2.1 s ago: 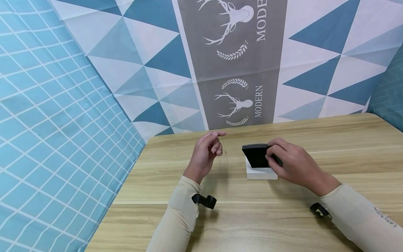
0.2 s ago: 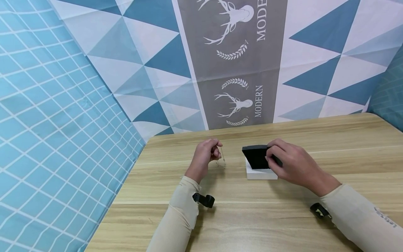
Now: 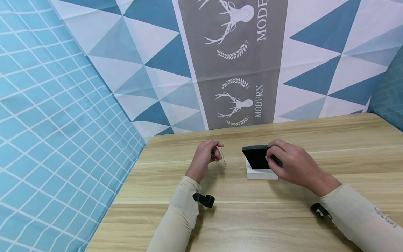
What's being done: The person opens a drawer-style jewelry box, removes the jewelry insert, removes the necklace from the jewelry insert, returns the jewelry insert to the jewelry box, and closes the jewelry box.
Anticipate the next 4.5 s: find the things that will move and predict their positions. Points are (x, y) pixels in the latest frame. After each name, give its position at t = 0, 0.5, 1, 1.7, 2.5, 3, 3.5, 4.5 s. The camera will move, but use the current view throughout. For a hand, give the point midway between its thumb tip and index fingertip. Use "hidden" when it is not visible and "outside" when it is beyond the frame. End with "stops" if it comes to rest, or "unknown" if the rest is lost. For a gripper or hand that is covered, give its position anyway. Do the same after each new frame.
left hand: (217, 144) (219, 147) (219, 152) (216, 153) (216, 156) (214, 159) stops

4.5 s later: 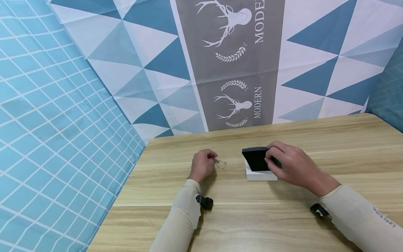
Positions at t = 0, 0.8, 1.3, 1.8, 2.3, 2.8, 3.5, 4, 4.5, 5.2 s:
black foam jewelry insert: (259, 158) (260, 157) (263, 154) (266, 150) (269, 149) (276, 145) (282, 144) (284, 144) (287, 144) (290, 146)
left hand: (212, 160) (220, 157) (226, 159) (232, 162) (235, 163) stops
right hand: (266, 161) (267, 159) (270, 155) (273, 152) (277, 149) (284, 145) (290, 143) (292, 142) (295, 140) (297, 139)

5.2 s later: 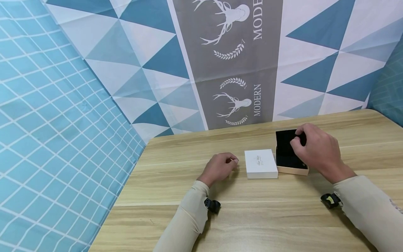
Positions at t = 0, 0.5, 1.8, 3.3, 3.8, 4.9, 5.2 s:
black foam jewelry insert: (290, 143) (291, 146) (292, 150) (292, 153) stops
right hand: (297, 136) (297, 138) (295, 139) (295, 141) (295, 141) (294, 144) (294, 144)

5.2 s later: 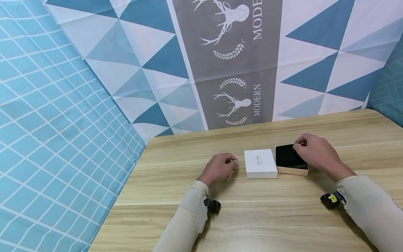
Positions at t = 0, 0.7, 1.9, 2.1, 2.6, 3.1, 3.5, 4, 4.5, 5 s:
left hand: (235, 164) (235, 163) (235, 163) (235, 163) (235, 164) (236, 164) (238, 165) (239, 168) (238, 171) (242, 171)
right hand: (294, 144) (293, 147) (293, 150) (293, 150) (295, 152) (295, 152) (296, 151) (298, 151) stops

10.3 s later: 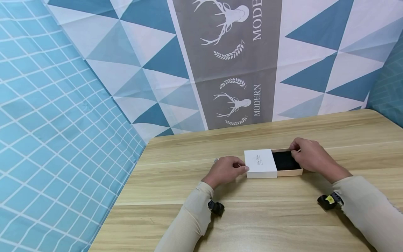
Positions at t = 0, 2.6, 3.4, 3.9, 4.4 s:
right hand: (290, 151) (280, 155) (278, 157) stops

